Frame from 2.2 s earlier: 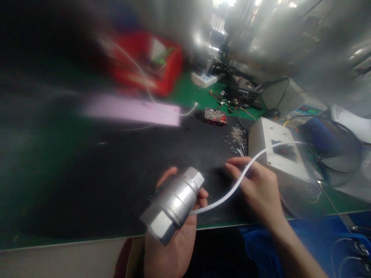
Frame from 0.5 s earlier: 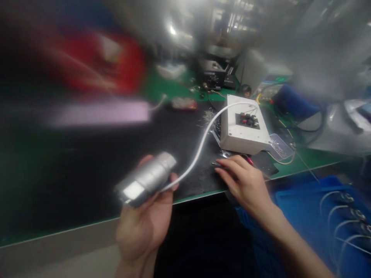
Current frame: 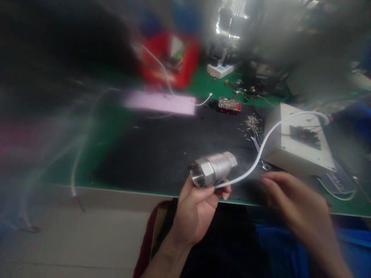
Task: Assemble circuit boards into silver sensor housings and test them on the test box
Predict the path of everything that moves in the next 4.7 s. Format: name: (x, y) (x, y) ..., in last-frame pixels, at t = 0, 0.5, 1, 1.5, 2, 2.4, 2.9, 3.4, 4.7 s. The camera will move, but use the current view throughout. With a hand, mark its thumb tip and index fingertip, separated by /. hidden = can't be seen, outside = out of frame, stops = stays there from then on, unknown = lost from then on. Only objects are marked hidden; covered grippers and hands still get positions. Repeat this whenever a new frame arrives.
silver sensor housing with black module and white cable: (213, 169) (244, 213) (253, 208) (249, 227) (243, 198) (242, 200) (240, 203) (220, 189) (231, 191)
small metal screw: hidden hidden hidden (278, 222) hidden hidden hidden (255, 140) (254, 210)
left hand: (212, 183)/(213, 159) (244, 224)/(217, 183) (251, 232)/(256, 218) (267, 262)/(245, 208) (245, 221)/(227, 186) (243, 220)/(224, 185) (242, 218)/(220, 185) (228, 200)/(213, 178) (231, 206)/(219, 181)
right hand: (267, 182)/(264, 180) (290, 197)/(272, 200) (286, 188)/(265, 190) (283, 217)/(272, 231) (280, 221)/(275, 220) (262, 227)/(254, 226) (256, 226)/(248, 225) (261, 152)/(258, 151) (254, 217)/(251, 215)

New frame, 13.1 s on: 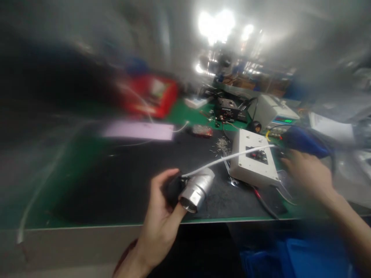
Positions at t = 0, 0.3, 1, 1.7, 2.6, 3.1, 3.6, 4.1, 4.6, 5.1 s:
silver sensor housing with black module and white cable: (190, 190) (203, 188) (213, 173) (212, 174) (216, 181) stops
left hand: (188, 192)/(174, 173) (195, 192)/(190, 169) (217, 184)/(210, 155) (216, 185)/(209, 155) (216, 188)/(218, 157) stops

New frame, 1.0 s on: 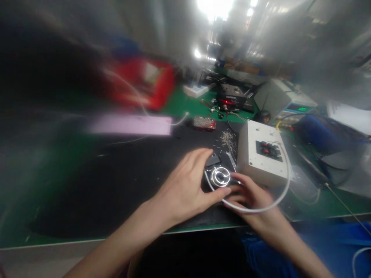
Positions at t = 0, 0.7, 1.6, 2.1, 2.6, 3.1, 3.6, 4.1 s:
silver sensor housing with black module and white cable: (219, 174) (218, 174) (223, 183) stops
left hand: (225, 188)/(215, 152) (222, 186)/(213, 152) (222, 190)/(226, 156) (223, 192)/(226, 157) stops
right hand: (232, 203)/(231, 182) (270, 132)/(270, 133) (254, 127)/(257, 127) stops

